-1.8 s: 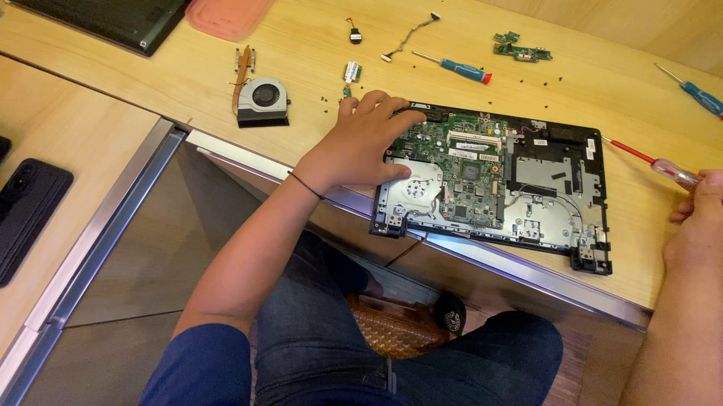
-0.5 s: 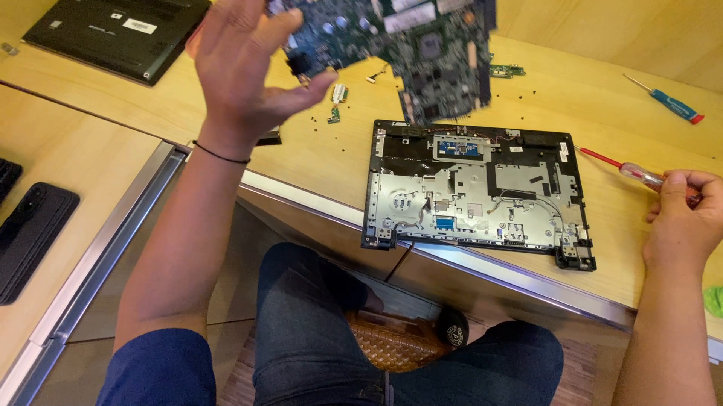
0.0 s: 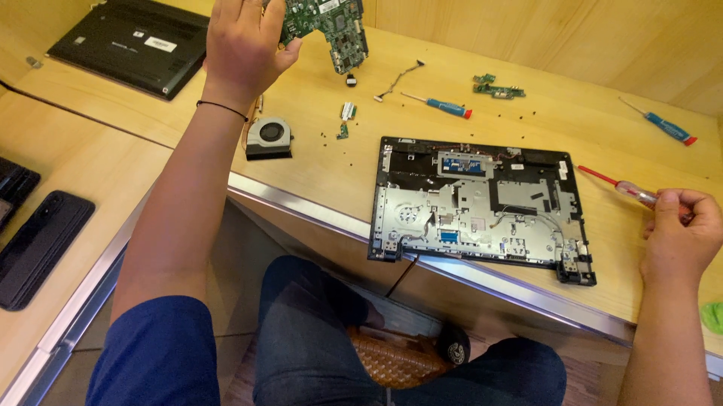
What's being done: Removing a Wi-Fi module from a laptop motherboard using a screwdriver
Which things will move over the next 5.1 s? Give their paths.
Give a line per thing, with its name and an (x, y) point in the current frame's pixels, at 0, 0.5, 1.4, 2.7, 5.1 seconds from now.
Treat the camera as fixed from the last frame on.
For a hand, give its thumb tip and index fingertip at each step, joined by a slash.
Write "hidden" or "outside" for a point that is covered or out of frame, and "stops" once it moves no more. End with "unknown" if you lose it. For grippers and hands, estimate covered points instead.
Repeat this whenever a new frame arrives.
green laptop motherboard: (328, 20) (311, 44) (326, 50) (319, 66) (319, 66)
pink plastic lid: (241, 70) (241, 70) (241, 70) (212, 48) (121, 114)
left hand: (289, 34)/outside (298, 67)/(266, 57) (270, 92)/(298, 66) (290, 61)/(281, 40) (100, 146)/(114, 139)
right hand: (669, 191)/(668, 197) (666, 190)/(666, 195) (662, 192)/(661, 195) (664, 198)/(657, 201) (654, 194)/(644, 194)

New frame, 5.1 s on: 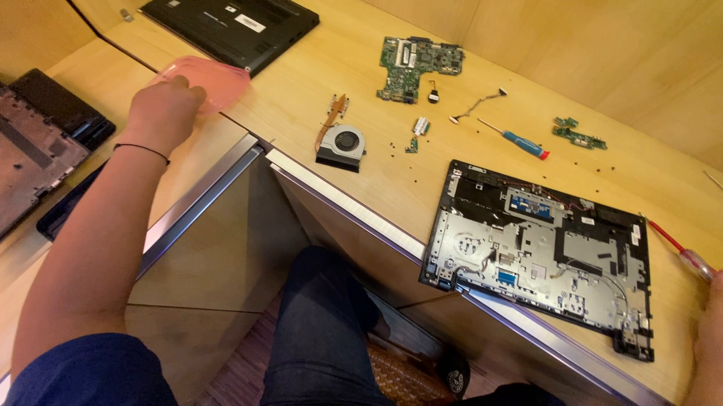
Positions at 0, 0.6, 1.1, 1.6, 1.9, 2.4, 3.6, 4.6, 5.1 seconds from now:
pink plastic lid: (206, 85) (203, 151) stops
red screwdriver: (691, 259) (695, 252) (697, 254) outside outside outside outside stops
left hand: (176, 111)/(189, 106) (344, 187)/(359, 181) (478, 281)/(492, 270) (466, 289)/(469, 256) (456, 289)/(457, 252) (454, 294)/(458, 262) (568, 207)/(570, 204) (537, 203)/(546, 201) (529, 207)/(537, 203)
right hand: outside/(710, 276) (710, 285)/outside (693, 276)/(709, 262) (703, 249)/(713, 234) (712, 249)/(719, 237) (709, 248)/(714, 232) (576, 206)/(573, 198) (561, 211)/(565, 208) (561, 212)/(564, 208)

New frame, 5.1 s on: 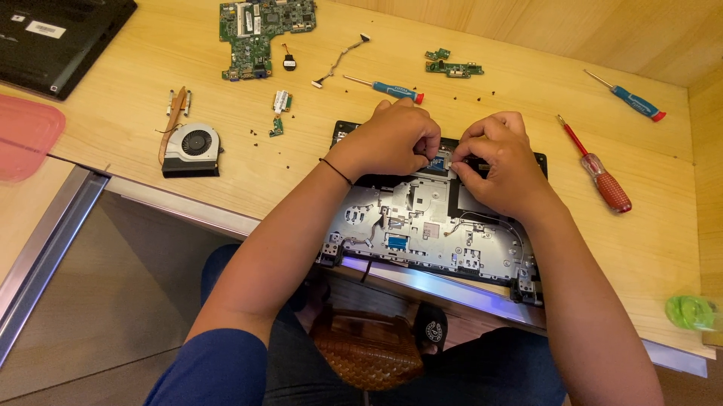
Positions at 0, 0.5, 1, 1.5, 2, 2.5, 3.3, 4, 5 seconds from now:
Wi-Fi card with white label: (282, 100) (282, 100) (282, 100) (282, 100) (282, 100) (282, 100) (284, 101) (310, 86) (467, 144)
left hand: (422, 164)/(428, 159) (413, 159)/(423, 155) (405, 159)/(413, 157) (409, 157)/(414, 157) (405, 147)/(411, 160) (400, 143)/(414, 158) (277, 101)/(264, 89) (303, 92)/(307, 72) (456, 149)/(475, 120)
right hand: (456, 165)/(458, 161) (456, 164)/(458, 162) (455, 161)/(457, 158) (454, 161)/(457, 157) (493, 140)/(490, 134) (523, 132)/(518, 126) (526, 129)/(523, 122) (524, 129)/(517, 124) (478, 157)/(469, 163)

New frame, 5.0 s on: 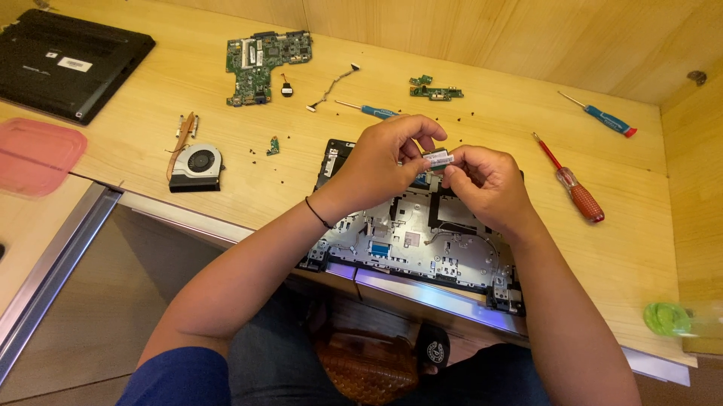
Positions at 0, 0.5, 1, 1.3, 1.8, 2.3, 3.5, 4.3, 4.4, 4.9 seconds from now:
Wi-Fi card with white label: (438, 159) (447, 148) (450, 150) (449, 154) (449, 160) (446, 161) (451, 165) (442, 167) stops
left hand: (427, 163)/(441, 138) (432, 157)/(431, 134) (433, 157)/(441, 161) (432, 157)/(438, 169) (440, 175)/(456, 147) (444, 164)/(449, 156) (435, 156)/(442, 147) (430, 158)/(434, 157) (428, 157)/(431, 156) (433, 167)/(434, 165)
right hand: (449, 171)/(442, 176) (456, 159)/(445, 168) (456, 159)/(447, 170) (461, 161)/(445, 172) (452, 161)/(447, 176) (451, 162)/(442, 183) (451, 163)/(453, 161) (447, 162)/(444, 162) (448, 162)/(444, 161) (446, 165)/(443, 168)

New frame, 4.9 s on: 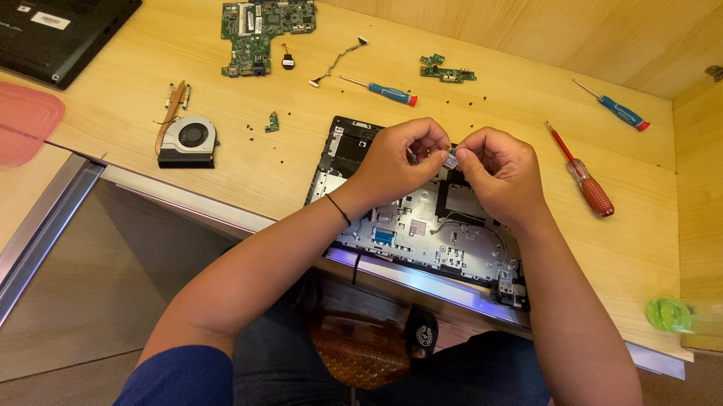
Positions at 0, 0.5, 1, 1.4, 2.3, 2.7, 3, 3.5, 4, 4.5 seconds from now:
Wi-Fi card with white label: (451, 158) (449, 159) (454, 151) (438, 152) (460, 144) (454, 145) (453, 144) (448, 139) (453, 139) (466, 156)
left hand: (446, 153)/(448, 151) (443, 146)/(443, 150) (444, 147)/(453, 131) (438, 137)/(445, 125) (442, 135)/(457, 144) (446, 147)/(448, 150) (446, 147)/(450, 143) (441, 142)/(441, 141) (443, 140)/(441, 139) (454, 150)/(447, 160)
right hand: (459, 152)/(456, 155) (464, 148)/(456, 151) (471, 147)/(466, 151) (450, 162)/(449, 153) (470, 145)/(473, 150) (464, 149)/(465, 154) (465, 145)/(464, 155) (469, 141)/(462, 150) (464, 145)/(460, 153) (478, 144)/(470, 150)

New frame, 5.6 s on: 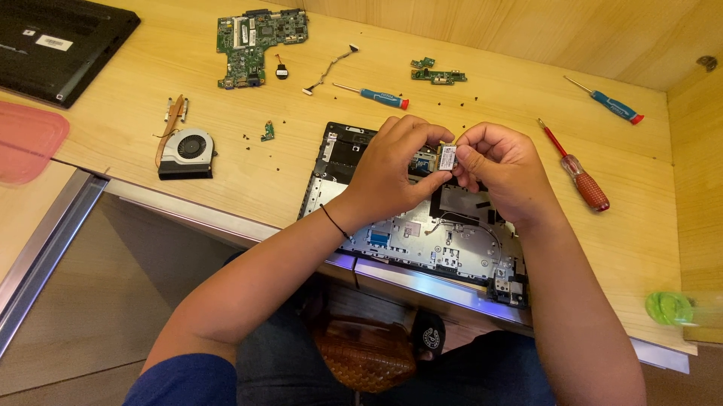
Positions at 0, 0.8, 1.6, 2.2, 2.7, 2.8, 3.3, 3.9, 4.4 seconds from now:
Wi-Fi card with white label: (447, 157) (445, 156) (455, 158) (437, 151) (438, 151) (437, 146) (444, 142) (444, 145) (438, 143)
left hand: (446, 174)/(452, 138) (446, 174)/(444, 145) (451, 167)/(451, 145) (437, 157)/(435, 145) (431, 146)/(436, 129) (429, 145)/(433, 125) (424, 146)/(438, 131) (431, 150)/(429, 147) (429, 143)/(427, 134)
right hand: (455, 146)/(456, 152) (453, 148)/(452, 157) (460, 148)/(456, 167) (452, 146)/(446, 160) (450, 158)/(447, 144) (454, 160)/(448, 133) (456, 147)/(457, 141) stops

